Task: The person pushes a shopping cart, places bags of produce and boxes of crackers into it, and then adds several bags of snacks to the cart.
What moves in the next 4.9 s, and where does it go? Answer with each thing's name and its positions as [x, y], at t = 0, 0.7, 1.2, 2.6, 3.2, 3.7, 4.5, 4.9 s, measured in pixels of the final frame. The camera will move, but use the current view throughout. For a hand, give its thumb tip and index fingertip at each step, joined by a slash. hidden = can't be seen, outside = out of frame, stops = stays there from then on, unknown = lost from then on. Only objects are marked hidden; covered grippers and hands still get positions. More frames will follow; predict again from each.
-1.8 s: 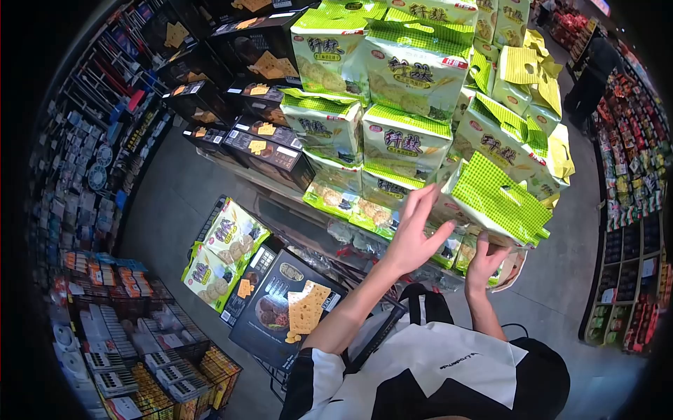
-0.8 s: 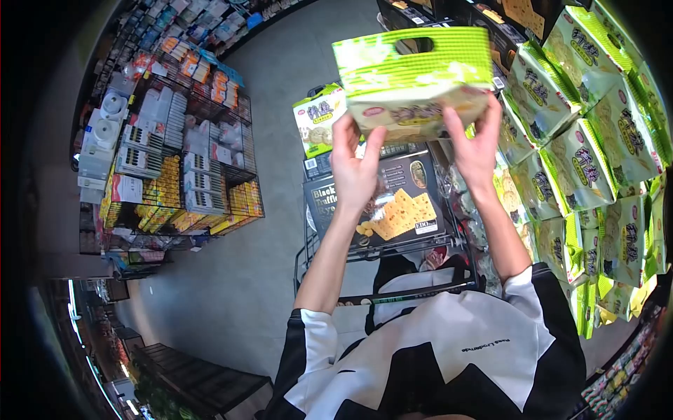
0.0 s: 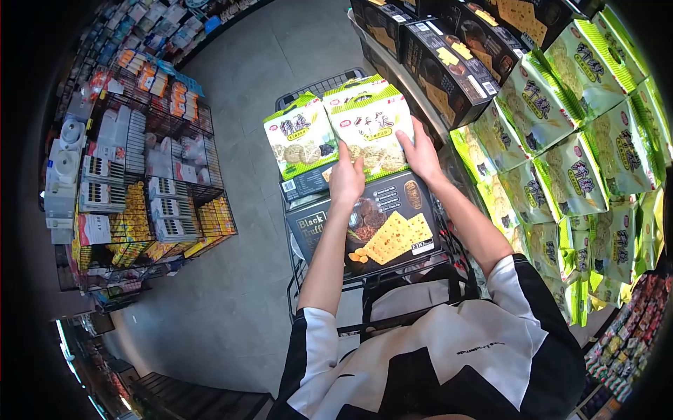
green and white cracker bag: [370, 128] [380, 132] [387, 135] stops
green and white cracker bag: [576, 176] [576, 176] [576, 176] [580, 201] [308, 138] [308, 159] [314, 165] [311, 168]
left hand: [360, 160]/[339, 144] [380, 178]/[358, 152] [561, 223]/[567, 193] [558, 213]/[557, 187] [250, 170]/[245, 159] [282, 179]/[267, 165] [348, 207]/[339, 183] [493, 236]/[508, 217]
right hand: [398, 133]/[408, 117] [433, 183]/[430, 172] [599, 272]/[612, 272] [591, 244]/[607, 236] [317, 149]/[329, 121] [312, 176]/[325, 153] [371, 238]/[370, 217] [557, 285]/[564, 277]

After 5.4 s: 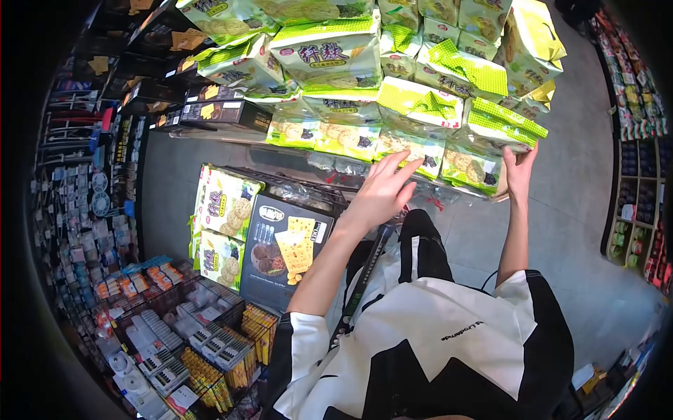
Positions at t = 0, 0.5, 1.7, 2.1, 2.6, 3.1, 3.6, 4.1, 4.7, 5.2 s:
green and white cracker bag: [500, 128] [504, 139] [262, 245] [285, 244] [289, 240] stops
green and white cracker bag: [419, 108] [419, 108] [419, 108] [419, 108] [419, 108] [420, 107] [420, 108] [426, 126] [274, 284] [269, 302]
left hand: [413, 186]/[419, 161] [409, 196]/[412, 167] [260, 264]/[250, 259] [289, 262]/[277, 260] [268, 261]/[247, 257] [361, 204]/[363, 194] [360, 216]/[361, 207] [344, 247]/[344, 237] [286, 327]/[263, 319] [284, 323]/[274, 320]
right hand: [507, 146]/[532, 134] [516, 157]/[530, 143] [260, 223]/[260, 205] [283, 224]/[284, 201] [339, 194]/[335, 181] [447, 134]/[470, 117] [434, 134]/[458, 108] [442, 150]/[465, 127] [277, 286]/[282, 275] [280, 311]/[264, 288]

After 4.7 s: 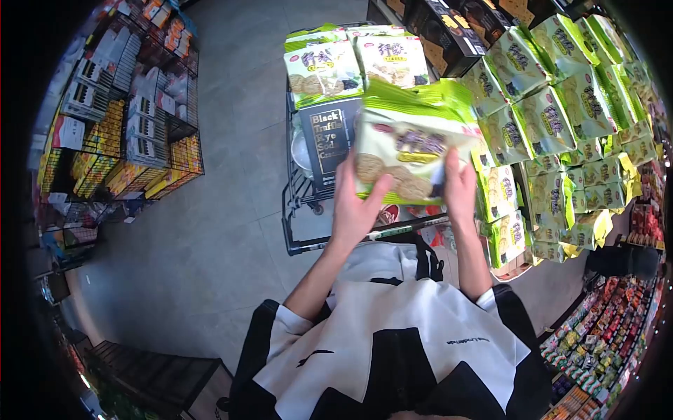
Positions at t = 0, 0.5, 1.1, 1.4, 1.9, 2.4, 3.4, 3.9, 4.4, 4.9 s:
green and white cracker bag: [414, 144] [332, 145] [337, 146] [343, 139] stops
green and white cracker bag: hidden hidden hidden [586, 105] [586, 105] [588, 103] [607, 113] [559, 57] [400, 18] [391, 51]
left hand: [388, 180]/[359, 148] [324, 176]/[307, 163] [322, 179]/[306, 163] [316, 152]/[290, 133] [494, 128]/[491, 99] [530, 134]/[533, 114] [577, 95]/[568, 65] [560, 44]/[546, 12] [381, 10]/[365, 10] [382, 60]/[354, 51]
right hand: [449, 151]/[438, 149] [356, 163]/[373, 133] [360, 217]/[367, 186] [420, 184]/[424, 163] [562, 168]/[576, 166] [601, 119]/[621, 134] [612, 129]/[628, 146] [587, 76]/[592, 74] [429, 15]/[432, 8] [420, 62]/[420, 59]

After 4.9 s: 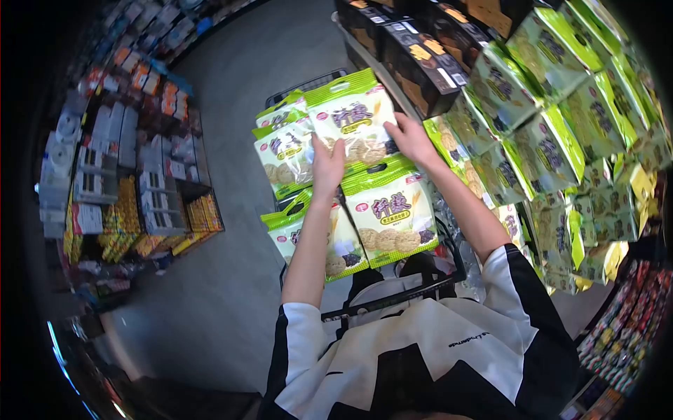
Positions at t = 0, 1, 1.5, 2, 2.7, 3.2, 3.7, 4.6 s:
green and white cracker bag: [547, 152] [547, 152] [544, 148] [558, 162] [263, 128] [280, 154] stops
left hand: [341, 140]/[315, 131] [505, 171]/[503, 145] [532, 153]/[512, 118] [537, 178]/[532, 125] [237, 154]/[223, 139] [273, 162]/[275, 157] [275, 163]/[278, 158] [323, 305]/[318, 303]
right hand: [386, 125]/[388, 118] [561, 181]/[581, 185] [552, 181]/[576, 175] [567, 202]/[584, 191] [292, 116]/[316, 70] [287, 160]/[303, 125] [305, 195]/[308, 169] [426, 280]/[425, 278]

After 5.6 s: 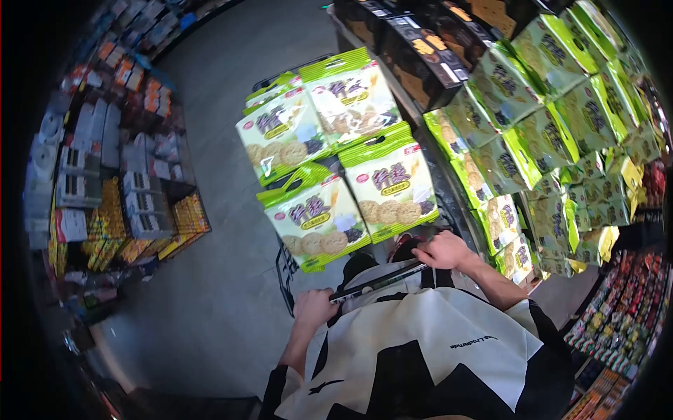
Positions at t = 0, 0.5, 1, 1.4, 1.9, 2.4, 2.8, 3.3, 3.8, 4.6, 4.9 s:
black wire shopping cart: [345, 184] [335, 167] [317, 142] [293, 128] [279, 111] [272, 81] [273, 68] [276, 67] [280, 79] [279, 124] [283, 146]
left hand: [336, 302]/[331, 299] [326, 278]/[320, 275] [310, 249]/[303, 247] [293, 221]/[286, 221] [267, 187]/[259, 190] [246, 146]/[244, 148] [244, 120]/[242, 122] [251, 112]/[247, 115] [257, 132]/[253, 134] [264, 215]/[260, 214] [269, 248]/[262, 247]
right hand: [416, 253]/[427, 256] [406, 226]/[417, 228] [383, 195]/[399, 197] [373, 182]/[380, 171] [345, 146]/[348, 142] [319, 111]/[328, 110] [317, 87]/[324, 86] [323, 83]/[330, 81] [334, 100]/[341, 98] [357, 176]/[367, 167] [360, 219]/[371, 209]

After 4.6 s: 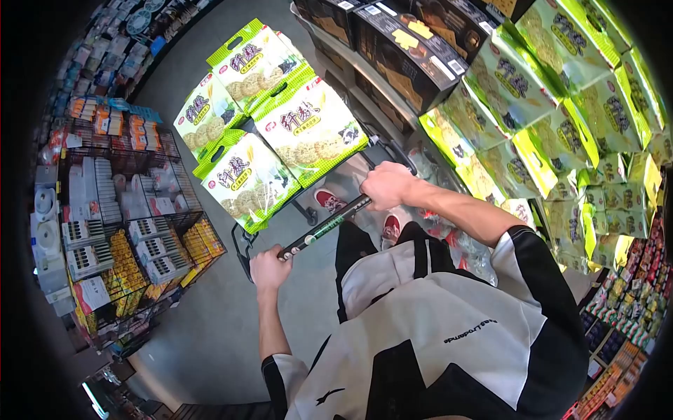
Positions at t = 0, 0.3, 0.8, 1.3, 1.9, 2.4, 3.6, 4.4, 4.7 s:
green and white cracker bag: [310, 127] [310, 127] [310, 127] [310, 127] [366, 202] [375, 200] [538, 225] [554, 214] [547, 208]
black wire shopping cart: [276, 149] [285, 171] [321, 187] [332, 199] [310, 194] stops
left hand: [287, 256]/[282, 255] [298, 285]/[291, 285] [328, 306]/[322, 305] [337, 308]/[329, 291] [377, 239]/[339, 218] [375, 231]/[352, 213] [531, 218]/[537, 197] [543, 219]/[562, 205] [538, 214]/[559, 202]
right hand: [374, 207]/[381, 195] [383, 249]/[391, 236] [409, 274]/[412, 263] [417, 291]/[416, 280] [399, 202]/[400, 186] [438, 207]/[431, 189] [536, 249]/[550, 244] [551, 235]/[562, 233] [547, 225]/[561, 219]

